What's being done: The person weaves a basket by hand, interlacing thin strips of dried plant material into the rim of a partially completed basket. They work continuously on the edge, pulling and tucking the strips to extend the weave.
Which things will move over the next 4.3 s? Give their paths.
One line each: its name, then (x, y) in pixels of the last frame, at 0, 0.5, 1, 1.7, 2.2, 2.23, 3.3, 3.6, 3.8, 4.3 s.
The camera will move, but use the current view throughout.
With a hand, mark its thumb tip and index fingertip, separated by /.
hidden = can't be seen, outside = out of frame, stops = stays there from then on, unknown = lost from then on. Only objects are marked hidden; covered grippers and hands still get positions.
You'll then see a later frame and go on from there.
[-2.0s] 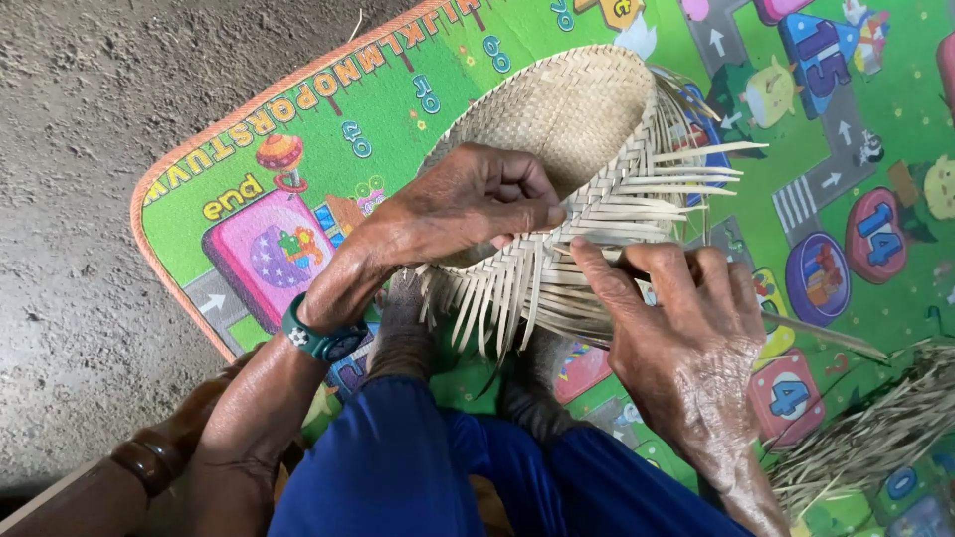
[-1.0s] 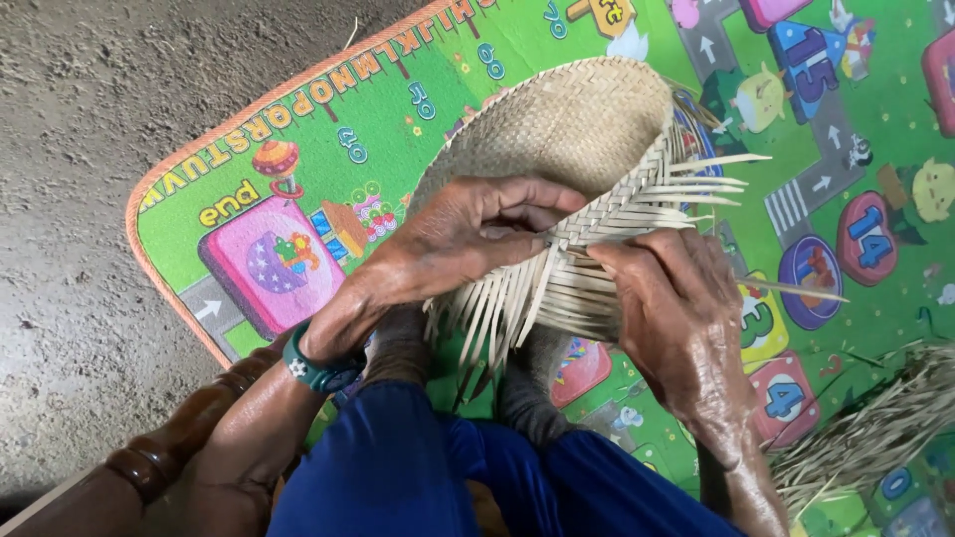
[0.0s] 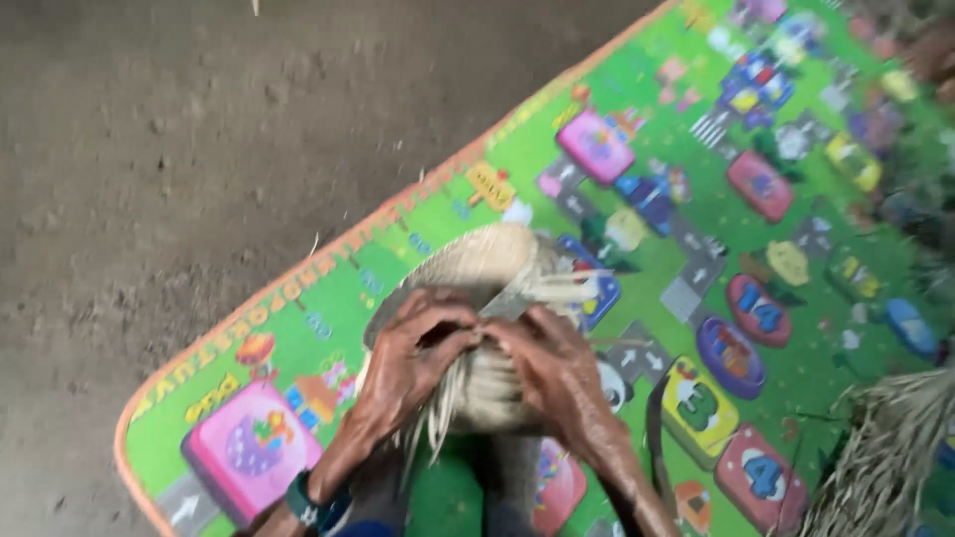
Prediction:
woven straw basket: (470, 321) (473, 351) (508, 280) (553, 249) (535, 244) (537, 240) (534, 244) (537, 246) (538, 247) (547, 264)
thin wooden weaving stick: hidden hidden (592, 310) (619, 289) (614, 283) (613, 280) (621, 286) (626, 292) (628, 292) (618, 297)
left hand: (482, 336)/(480, 321) (453, 360)/(455, 347) (485, 271)/(471, 267) (498, 265)/(505, 246) (491, 267)/(492, 259) (489, 267)/(490, 259) (481, 263)/(473, 271) (484, 261)/(480, 269) (486, 262)/(486, 273) (494, 261)/(492, 272)
right hand: (509, 348)/(490, 334) (483, 358)/(458, 358) (512, 292)/(506, 276) (554, 270)/(553, 265) (549, 266)/(544, 263) (548, 265)/(544, 262) (533, 270)/(542, 271) (535, 274)/(548, 274) (538, 275)/(553, 277) (524, 290)/(566, 291)

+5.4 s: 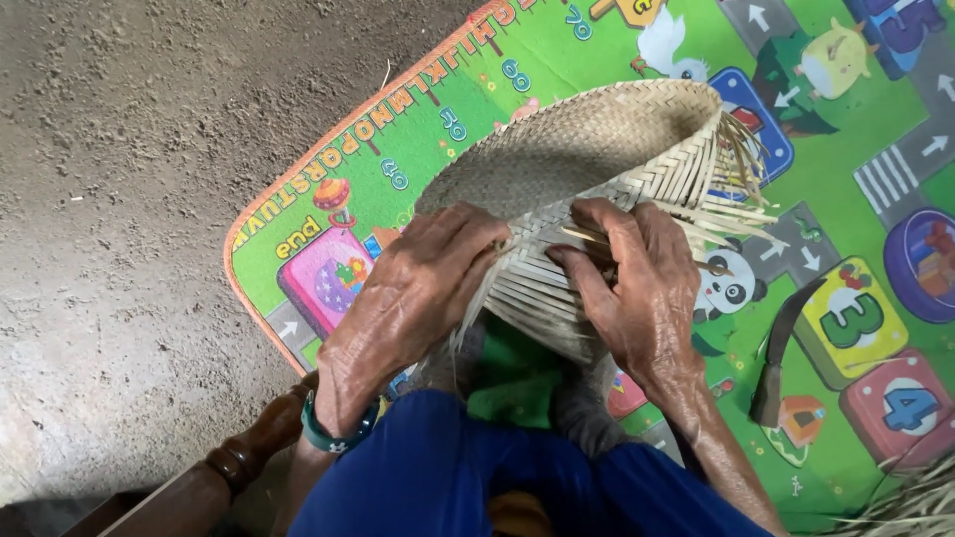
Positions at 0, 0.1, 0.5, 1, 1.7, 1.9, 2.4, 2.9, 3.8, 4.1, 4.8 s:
thin wooden weaving stick: (649, 251) (648, 249) (640, 249) (628, 249) (627, 238) (630, 239) (630, 227) (637, 224) (689, 254) (682, 262) (676, 338)
left hand: (498, 252)/(507, 241) (497, 255)/(501, 245) (501, 262)/(509, 243) (490, 256)/(497, 245) (478, 249)/(488, 237) (479, 244)/(490, 236) (517, 247)/(521, 250) (537, 249)/(499, 282) (609, 218)/(597, 234) (605, 222)/(599, 238) (627, 265)/(641, 254)
right hand: (557, 245)/(584, 210) (554, 244)/(582, 209) (550, 249)/(576, 209) (547, 248)/(554, 194) (544, 237)/(549, 195) (541, 239)/(553, 202) (588, 232)/(576, 227) (571, 241)/(577, 226) (648, 227)/(648, 201) (636, 236)/(640, 208) (645, 267)/(658, 265)

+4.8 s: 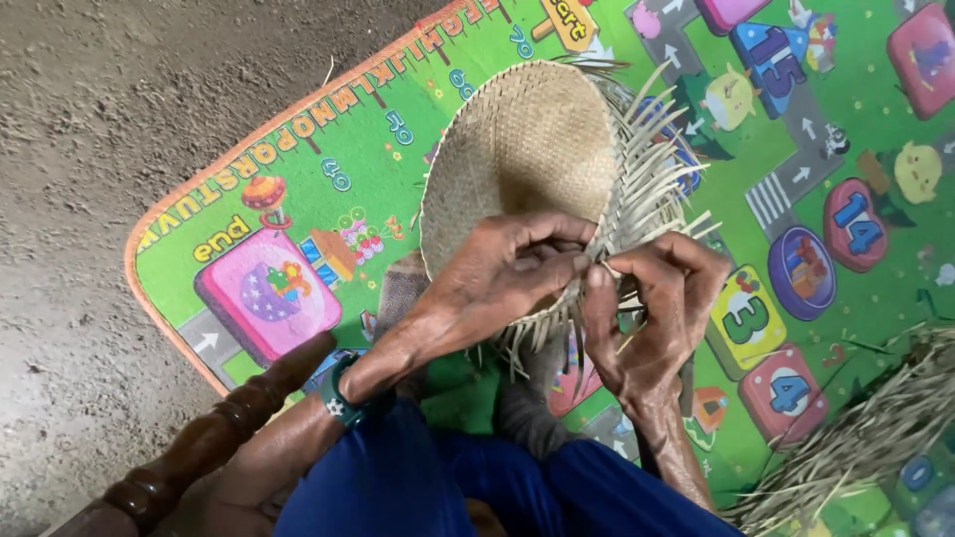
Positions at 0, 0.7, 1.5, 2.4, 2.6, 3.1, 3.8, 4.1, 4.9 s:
woven straw basket: (530, 197) (550, 198) (539, 197) (537, 216) (537, 213) (530, 209) (530, 212) (529, 209) (512, 196)
thin wooden weaving stick: (633, 328) (645, 302) (687, 261) (624, 313) (638, 306) (603, 304) (624, 284) (651, 281) (688, 274)
left hand: (585, 263)/(597, 253) (610, 280)/(622, 252) (555, 270)/(595, 240) (563, 274)/(563, 277) (559, 272)/(564, 276) (570, 274)/(539, 267) (545, 275)/(541, 277) (541, 273)/(542, 274) (491, 264)/(504, 234)
right hand: (604, 264)/(616, 262) (635, 277)/(639, 275) (656, 258)/(680, 213) (589, 277)/(591, 282) (614, 274)/(614, 274) (587, 268)/(592, 276) (626, 249)/(630, 256) (634, 238)/(638, 244) (574, 244)/(540, 241)

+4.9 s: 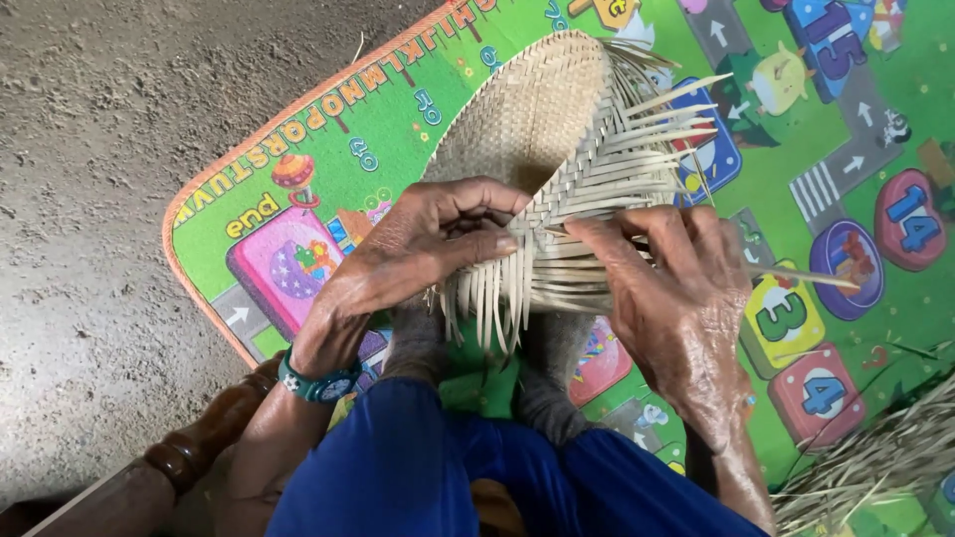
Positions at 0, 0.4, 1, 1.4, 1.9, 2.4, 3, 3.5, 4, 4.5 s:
thin wooden weaving stick: (731, 264) (749, 269) (709, 262) (688, 244) (848, 247) (723, 283) (743, 288) (723, 266) (744, 258) (715, 258)
left hand: (520, 247)/(534, 216) (517, 250)/(540, 212) (518, 233)/(541, 215) (545, 226)/(532, 235) (512, 191)/(510, 209) (532, 201)/(530, 213) (538, 201)/(538, 211) (563, 213)/(564, 215) (562, 206)/(564, 211) (567, 206)/(568, 213)
right hand: (608, 229)/(572, 224) (618, 228)/(572, 225) (609, 235)/(598, 216) (584, 236)/(608, 236) (763, 200)/(789, 196) (641, 250)/(554, 226) (646, 245)/(560, 223) (598, 239)/(580, 236) (635, 225)/(572, 228) (604, 236)/(582, 231)

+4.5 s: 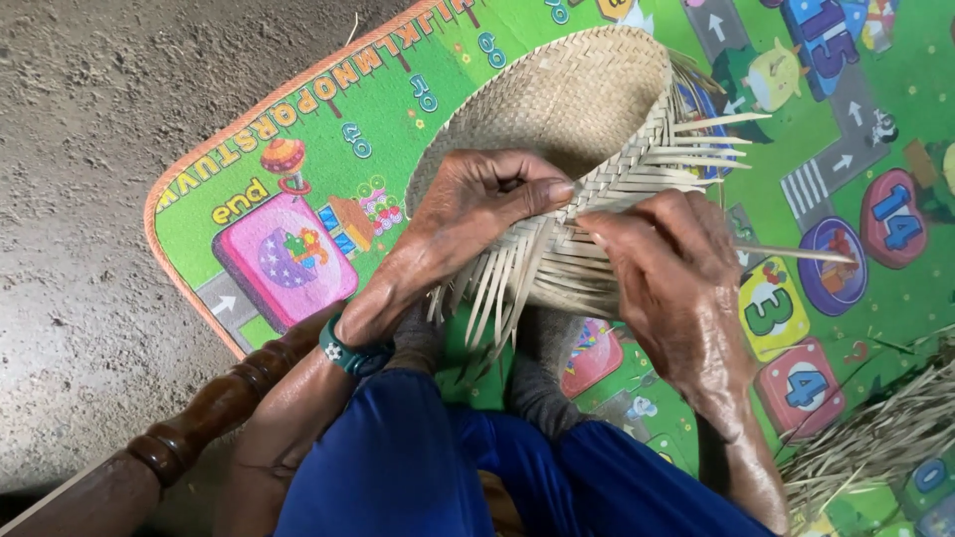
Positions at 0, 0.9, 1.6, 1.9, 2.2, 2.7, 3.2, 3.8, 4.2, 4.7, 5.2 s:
woven straw basket: (555, 172) (583, 176) (568, 180) (575, 181) (573, 183) (566, 181) (570, 184) (560, 174) (563, 172) stops
thin wooden weaving stick: (719, 248) (715, 262) (681, 258) (678, 262) (672, 262) (669, 254) (670, 260) (661, 252) stops
left hand: (569, 193)/(570, 201) (554, 232)/(574, 184) (561, 200)/(557, 200) (521, 155)/(511, 168) (503, 124)/(513, 146) (528, 216)/(544, 186) (549, 189)/(548, 188) (511, 193)/(522, 182) (518, 192)/(544, 166) (507, 200)/(520, 186) (491, 208)/(500, 216)
right hand: (606, 225)/(585, 220) (622, 205)/(618, 213) (592, 210)/(580, 220) (571, 209)/(574, 217) (568, 209)/(569, 219) (573, 212)/(573, 214) (571, 214)/(573, 219) (576, 212)/(564, 210) (571, 210)/(566, 210) (580, 204)/(576, 213) (575, 208)/(588, 215)

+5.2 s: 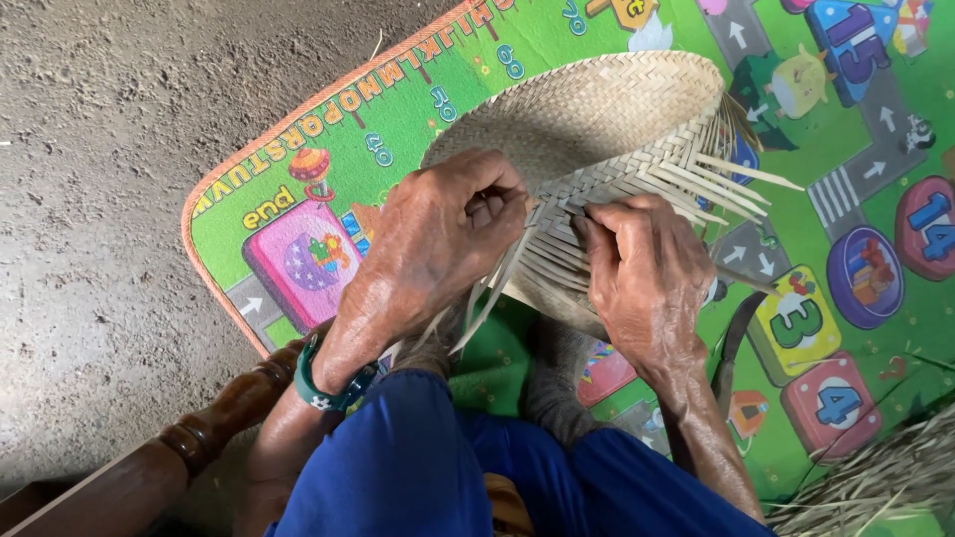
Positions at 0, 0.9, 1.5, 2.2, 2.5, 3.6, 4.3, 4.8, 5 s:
thin wooden weaving stick: (675, 254) (675, 253) (687, 252) (686, 249) (685, 249) (685, 252) (672, 245) (657, 285) (657, 279)
left hand: (503, 212)/(512, 219) (523, 196)/(518, 205) (531, 190)/(526, 203) (516, 230)/(518, 196) (522, 229)/(534, 212) (514, 234)/(542, 206) (541, 223)/(526, 213) (560, 236)/(555, 247) (580, 239)/(583, 250)
right hand: (587, 213)/(600, 220) (579, 221)/(608, 223) (571, 221)/(613, 229) (568, 219)/(609, 224) (568, 218)/(608, 225) (571, 220)/(612, 230) (570, 227)/(618, 228) (596, 263)/(598, 256) (599, 256)/(616, 246)

